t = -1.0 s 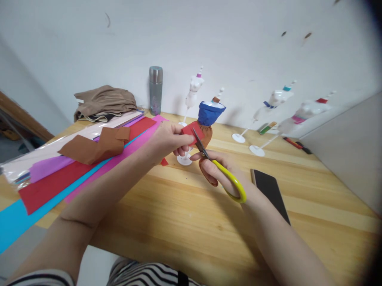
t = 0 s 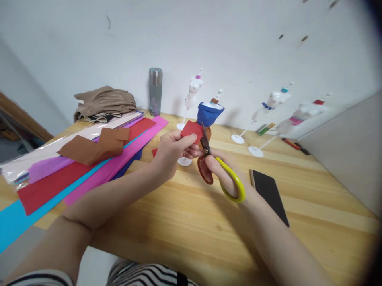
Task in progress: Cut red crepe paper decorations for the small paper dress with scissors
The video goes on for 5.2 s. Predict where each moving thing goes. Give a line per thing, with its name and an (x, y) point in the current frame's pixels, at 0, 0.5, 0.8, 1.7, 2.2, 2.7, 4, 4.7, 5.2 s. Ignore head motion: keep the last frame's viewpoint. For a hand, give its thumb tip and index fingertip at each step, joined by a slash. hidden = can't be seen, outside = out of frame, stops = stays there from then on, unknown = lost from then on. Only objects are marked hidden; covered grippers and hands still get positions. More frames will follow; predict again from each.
scissors with yellow and red handles: (213, 159) (212, 159) (212, 158) (212, 158) (211, 158) (213, 159) (228, 160) (234, 148) (233, 148)
small folded red crepe paper piece: (192, 132) (193, 133) (193, 133) (192, 133) (193, 133) (192, 133) (197, 136) (207, 152) (209, 154)
left hand: (196, 136)/(196, 147) (196, 137)/(195, 148) (196, 137)/(194, 148) (196, 137)/(195, 149) (197, 138)/(196, 150) (195, 137)/(194, 147) (199, 142)/(197, 151) (207, 159)/(203, 166) (209, 163)/(204, 167)
right hand: (202, 155)/(196, 163) (200, 153)/(198, 164) (200, 154)/(197, 164) (199, 155)/(196, 163) (199, 153)/(202, 167) (198, 157)/(195, 162) (215, 163)/(209, 167) (211, 153)/(214, 145) (212, 155)/(215, 147)

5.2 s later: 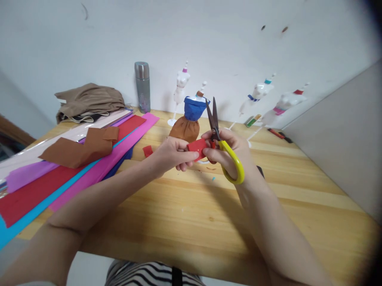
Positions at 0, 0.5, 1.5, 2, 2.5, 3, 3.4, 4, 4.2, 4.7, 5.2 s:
scissors with yellow and red handles: (219, 141) (218, 142) (201, 156) stops
small folded red crepe paper piece: (197, 149) (196, 149) (181, 129) stops
left hand: (198, 157)/(192, 162) (198, 155)/(195, 156) (178, 134)/(178, 137) stops
right hand: (200, 150)/(203, 141) (198, 150)/(201, 143) (188, 157)/(183, 160) (185, 157)/(183, 161) (183, 157)/(185, 163) (187, 156)/(186, 164) (187, 155)/(185, 165) (187, 155)/(185, 165) (187, 156)/(185, 164) stops

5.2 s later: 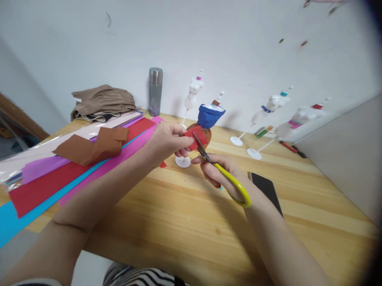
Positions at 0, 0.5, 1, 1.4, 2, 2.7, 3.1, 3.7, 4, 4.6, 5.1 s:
scissors with yellow and red handles: (214, 164) (214, 165) (214, 164) (214, 164) (214, 164) (214, 164) (214, 164) (219, 161) (221, 161) (220, 162) (218, 163)
left hand: (191, 142)/(192, 146) (190, 142)/(191, 147) (191, 142)/(191, 146) (191, 142)/(191, 147) (190, 142)/(189, 147) (189, 142)/(189, 145) (189, 142)/(190, 145) (195, 138)/(194, 144) (198, 138)/(196, 146) (200, 140)/(197, 150) (194, 144)/(193, 152)
right hand: (202, 163)/(194, 169) (198, 163)/(194, 169) (197, 164)/(193, 169) (196, 164)/(193, 168) (195, 164)/(193, 168) (196, 163)/(192, 168) (194, 164)/(195, 170) (200, 162)/(198, 165) (209, 160)/(198, 164) (212, 161)/(195, 163) (209, 163)/(195, 166)

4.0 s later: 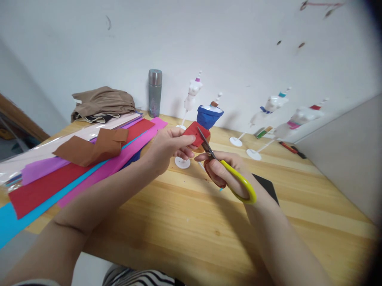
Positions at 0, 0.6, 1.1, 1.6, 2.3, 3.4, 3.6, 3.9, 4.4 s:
left hand: (196, 139)/(195, 146) (198, 141)/(195, 151) (193, 144)/(191, 152) (192, 143)/(191, 152) (193, 143)/(191, 153) (197, 141)/(194, 152) (198, 142)/(195, 152) (200, 133)/(195, 147) (193, 138)/(190, 145)
right hand: (207, 161)/(196, 165) (211, 162)/(194, 164) (208, 164)/(194, 166) (204, 165)/(192, 167) (206, 164)/(199, 172) (209, 164)/(200, 173) (211, 163)/(199, 169) stops

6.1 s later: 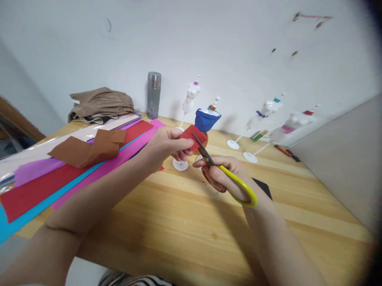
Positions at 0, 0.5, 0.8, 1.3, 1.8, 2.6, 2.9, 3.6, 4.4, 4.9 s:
scissors with yellow and red handles: (218, 167) (216, 168) (216, 168) (233, 161) (229, 160) (229, 158) (230, 158) (232, 158) (216, 168) (212, 169)
small folded red crepe paper piece: (193, 137) (192, 138) (190, 138) (192, 134) (203, 159) (205, 157) (205, 157) (205, 158) (189, 129) (194, 139)
left hand: (194, 143)/(191, 151) (192, 145)/(188, 151) (191, 146)/(187, 151) (194, 141)/(190, 149) (204, 167)/(200, 170) (208, 164)/(203, 168) (205, 168)/(203, 173) (210, 169)/(202, 171) (194, 143)/(190, 148) (196, 150)/(192, 158)
right hand: (208, 167)/(196, 170) (206, 168)/(195, 172) (204, 169)/(195, 173) (221, 162)/(211, 159) (206, 165)/(210, 154) (209, 161)/(210, 151) (207, 161)/(210, 151) (208, 162)/(211, 150) (206, 171)/(190, 162) (193, 169)/(193, 171)

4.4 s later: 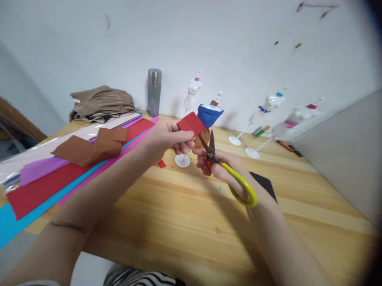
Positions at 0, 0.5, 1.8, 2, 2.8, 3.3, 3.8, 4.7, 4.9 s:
small folded red crepe paper piece: (192, 125) (196, 135) stops
left hand: (196, 139)/(192, 144) (198, 147)/(195, 154) (196, 149)/(195, 155) (196, 148)/(196, 155) (197, 149)/(195, 156) (198, 149)/(195, 156) (200, 147)/(199, 156) (195, 141)/(191, 148) (194, 141)/(191, 148)
right hand: (210, 166)/(192, 158) (196, 165)/(196, 167) (203, 163)/(192, 166) (202, 163)/(192, 166) (198, 164)/(196, 168) (201, 163)/(196, 169) (202, 162)/(192, 165) (199, 163)/(194, 163) (199, 164)/(196, 164)

